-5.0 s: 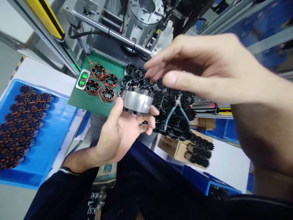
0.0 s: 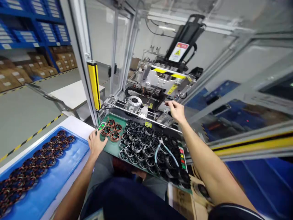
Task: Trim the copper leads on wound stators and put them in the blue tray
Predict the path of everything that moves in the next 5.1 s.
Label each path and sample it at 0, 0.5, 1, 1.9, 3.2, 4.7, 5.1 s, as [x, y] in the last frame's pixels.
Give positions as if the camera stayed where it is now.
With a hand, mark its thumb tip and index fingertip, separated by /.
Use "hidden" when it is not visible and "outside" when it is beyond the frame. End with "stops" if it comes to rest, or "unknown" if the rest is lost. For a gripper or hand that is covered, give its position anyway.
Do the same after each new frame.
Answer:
copper-wound stator: [106, 131] [93, 129] [111, 179] [127, 189] [126, 185] [125, 190] [123, 188]
left hand: [104, 136]/[101, 129] [99, 126]/[94, 120] [113, 179]/[115, 163] [131, 207]/[133, 171] [134, 201]/[132, 187] [130, 213]/[131, 183] unknown
right hand: [166, 99]/[163, 105] [199, 172]/[191, 167] [187, 171]/[180, 166] [134, 201]/[137, 186] [140, 200]/[138, 199] [129, 199]/[130, 202] [128, 203]/[128, 203]

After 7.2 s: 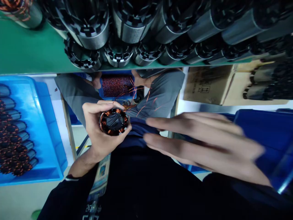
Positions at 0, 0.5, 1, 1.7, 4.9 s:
copper-wound stator: [114, 122] [113, 124] [128, 136] [128, 140] hidden
left hand: [142, 130]/[115, 107] [141, 134]/[120, 109] [141, 132]/[137, 121] [145, 143]/[136, 126] unknown
right hand: [156, 140]/[151, 135] [143, 114]/[140, 116] [138, 129]/[137, 125] [142, 129]/[141, 134] [106, 106]/[100, 109]

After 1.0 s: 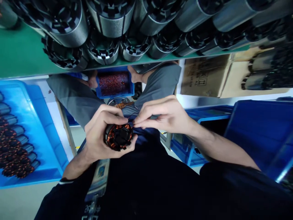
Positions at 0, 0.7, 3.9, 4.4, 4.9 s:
copper-wound stator: [119, 136] [118, 140] hidden outside outside
copper-wound stator: [6, 16] [6, 16] hidden [113, 134] [99, 137]
left hand: [134, 130]/[126, 121] [137, 142]/[125, 126] unknown
right hand: [130, 128]/[130, 124] [130, 128]/[132, 133] [91, 107]/[85, 111] [114, 92]/[98, 104] [130, 140]/[114, 140]

